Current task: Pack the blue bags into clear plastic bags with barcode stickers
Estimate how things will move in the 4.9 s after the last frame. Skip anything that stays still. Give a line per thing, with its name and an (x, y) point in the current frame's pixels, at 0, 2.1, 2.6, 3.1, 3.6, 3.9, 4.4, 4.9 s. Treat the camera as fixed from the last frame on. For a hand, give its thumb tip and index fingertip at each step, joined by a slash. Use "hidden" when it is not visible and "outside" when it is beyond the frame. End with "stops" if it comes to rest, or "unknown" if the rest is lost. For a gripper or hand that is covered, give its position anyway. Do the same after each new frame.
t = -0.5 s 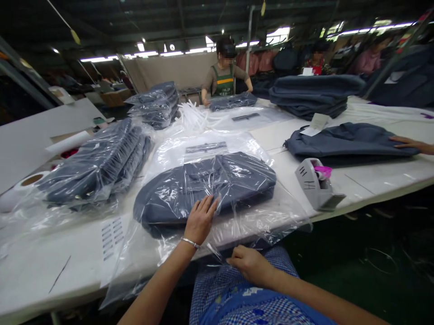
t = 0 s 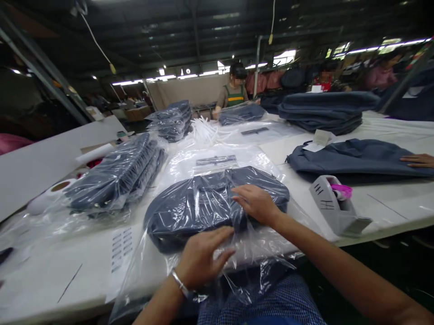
blue bag in clear plastic bag: (216, 208) (227, 211) (227, 211) (227, 211) (227, 211) (220, 208) stops
white foam strip: hidden hidden hidden (142, 222) (357, 200) (339, 259) (329, 302) (329, 304)

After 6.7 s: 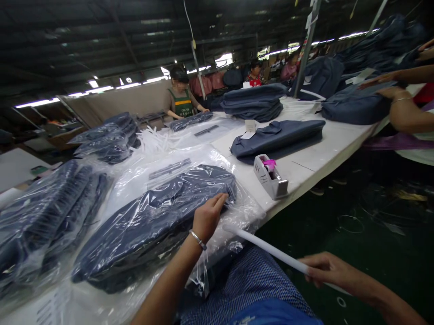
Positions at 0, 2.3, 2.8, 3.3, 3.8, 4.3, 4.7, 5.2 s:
blue bag in clear plastic bag: (163, 221) (136, 227) (138, 226) (133, 229) (123, 231) (142, 217) (138, 212) (143, 216)
left hand: (218, 205)/(227, 195) (208, 236)/(212, 234) (200, 235)/(204, 235) (191, 236)/(198, 234) (201, 232)/(205, 236) (133, 244)/(133, 230) (129, 260)/(120, 245) unknown
right hand: (305, 271)/(290, 267) (178, 241)/(181, 234) (197, 252)/(190, 248) (198, 248)/(195, 249) (171, 230)/(165, 220) (179, 233)/(170, 220) (213, 210)/(211, 194) (217, 196)/(213, 185)

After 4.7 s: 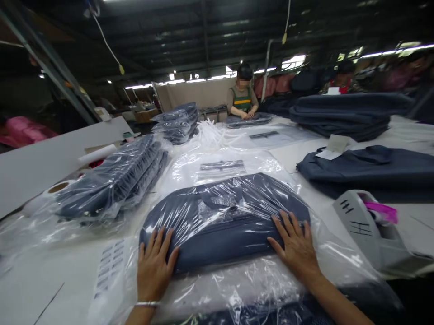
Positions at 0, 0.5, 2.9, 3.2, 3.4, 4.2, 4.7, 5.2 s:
blue bag in clear plastic bag: (224, 224) (213, 224) (211, 228) (225, 228) (236, 230) (250, 230) stops
right hand: (271, 236)/(274, 215) (284, 223)/(282, 206) outside/(421, 309) (407, 322)/(398, 293) (275, 274)/(263, 247) (261, 264)/(248, 243) stops

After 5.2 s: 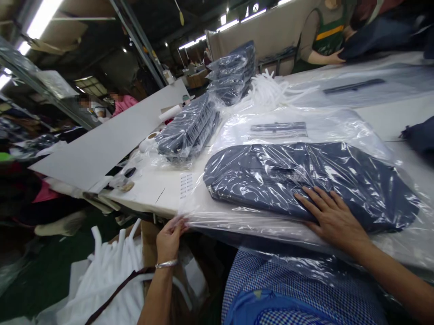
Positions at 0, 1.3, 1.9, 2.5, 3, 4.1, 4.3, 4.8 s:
blue bag in clear plastic bag: (305, 185) (279, 182) (275, 179) (264, 176) (265, 175) (254, 172) (258, 172) (275, 178)
left hand: (185, 219)/(184, 216) (254, 228)/(267, 224) (267, 179)/(260, 186) (256, 183)/(253, 186) (259, 178)/(253, 187) unknown
right hand: (305, 217)/(298, 195) (306, 219)/(297, 194) (346, 249)/(344, 216) (425, 247)/(398, 232) outside (427, 198)/(423, 203) outside (318, 213)/(319, 189)

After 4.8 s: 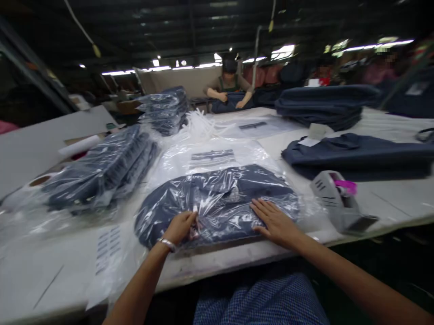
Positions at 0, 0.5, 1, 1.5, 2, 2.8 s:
blue bag in clear plastic bag: (216, 206) (231, 206) (233, 206) (231, 205) (230, 205) (227, 207)
left hand: (198, 213)/(197, 225) (143, 272)/(151, 261) (145, 228)/(145, 239) (140, 226)/(140, 232) (109, 253)/(117, 249) (114, 243)/(107, 234)

